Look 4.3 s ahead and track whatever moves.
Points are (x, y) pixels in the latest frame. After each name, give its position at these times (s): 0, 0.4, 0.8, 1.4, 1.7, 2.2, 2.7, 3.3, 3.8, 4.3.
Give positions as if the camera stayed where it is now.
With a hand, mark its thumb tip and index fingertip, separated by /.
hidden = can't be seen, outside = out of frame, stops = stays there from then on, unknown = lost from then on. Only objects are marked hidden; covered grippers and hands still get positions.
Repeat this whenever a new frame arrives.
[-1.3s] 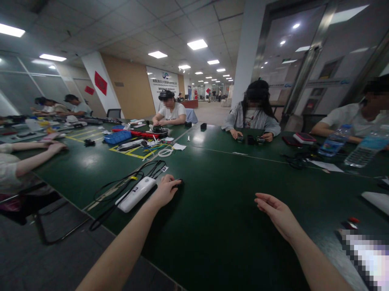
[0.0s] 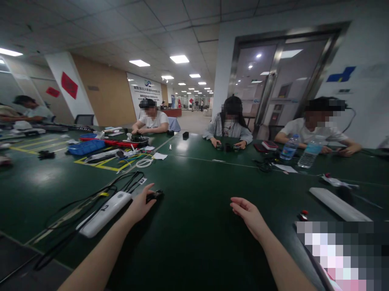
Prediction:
small black device: (155, 196) (195, 204) (222, 214) (221, 215) (219, 213) (220, 213) (219, 213) (218, 211) (218, 212) (220, 209)
tiny silver and black plug: hidden hidden hidden hidden hidden (242, 198) (243, 196) (243, 196) (237, 197) (226, 204)
left hand: (155, 199)/(154, 185) (194, 212)/(196, 193) (222, 225)/(224, 204) (220, 222)/(223, 203) (218, 221)/(220, 202) (219, 221)/(220, 207) (219, 219)/(221, 209) (217, 217)/(221, 206) (216, 218)/(222, 205) (221, 215)/(224, 204)
right hand: (233, 204)/(231, 199) (234, 205)/(231, 199) (236, 208)/(232, 205) (229, 224)/(227, 218) (226, 222)/(224, 217) (244, 199)/(243, 197) (245, 198)/(243, 197) (246, 197)/(243, 195) (240, 200)/(237, 196) (229, 206)/(226, 202)

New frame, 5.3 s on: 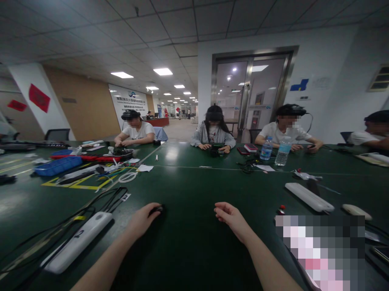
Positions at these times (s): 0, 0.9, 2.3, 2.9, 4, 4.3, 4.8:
small black device: (160, 209) (142, 209) (145, 209) stops
left hand: (159, 213)/(161, 208) (141, 210)/(139, 206) (143, 213)/(142, 210) (143, 215)/(144, 211) (145, 209)/(145, 208) (142, 209)/(143, 208) (141, 210)/(141, 209)

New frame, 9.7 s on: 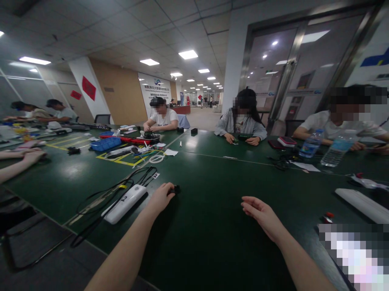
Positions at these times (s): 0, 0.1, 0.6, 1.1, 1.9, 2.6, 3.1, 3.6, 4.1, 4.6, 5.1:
small black device: (176, 190) (176, 190) (175, 188) (175, 187) (176, 187) (173, 188) (166, 187) (166, 189) (167, 188) (166, 188) (199, 194)
left hand: (174, 194)/(175, 191) (173, 195)/(175, 189) (170, 191)/(175, 188) (172, 190)/(175, 187) (175, 190)/(175, 188) (168, 193)/(171, 182) (162, 190)/(164, 183) (163, 190)/(164, 186) (164, 190)/(166, 187) (163, 189)/(163, 183) (200, 200)/(198, 186)

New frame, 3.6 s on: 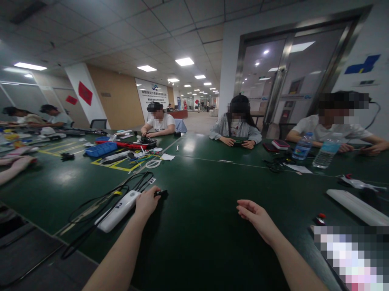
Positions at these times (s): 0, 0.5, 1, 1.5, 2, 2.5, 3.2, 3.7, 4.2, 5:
small black device: (162, 194) (163, 193) (162, 193) (196, 198) (224, 216) stops
left hand: (159, 196)/(160, 192) (160, 195)/(162, 192) (159, 194)/(159, 188) (196, 205)/(194, 190) (223, 223)/(224, 201) (221, 223)/(226, 210) stops
right hand: (241, 208)/(238, 203) (242, 208)/(238, 203) (242, 208)/(238, 203) (242, 207)/(239, 203) (242, 206)/(239, 202) (242, 207)/(238, 202) (231, 226)/(227, 217) (232, 217)/(231, 211) (250, 199)/(249, 198) (250, 200)/(247, 198)

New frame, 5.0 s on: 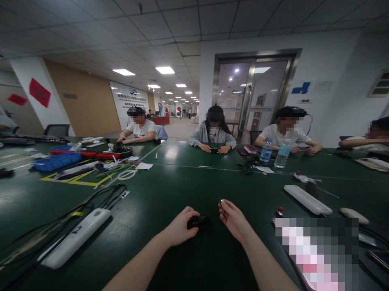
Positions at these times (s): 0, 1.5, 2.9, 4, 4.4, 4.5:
small black device: (198, 221) (201, 218) (143, 208) stops
tiny silver and black plug: (221, 201) (208, 210) hidden hidden hidden hidden
left hand: (197, 230)/(202, 218) (202, 224)/(205, 213) (141, 211)/(144, 207) (135, 212)/(139, 207) (138, 210)/(140, 208) (139, 209)/(140, 209)
right hand: (223, 203)/(221, 201) (209, 212)/(209, 211) (214, 210)/(210, 207) stops

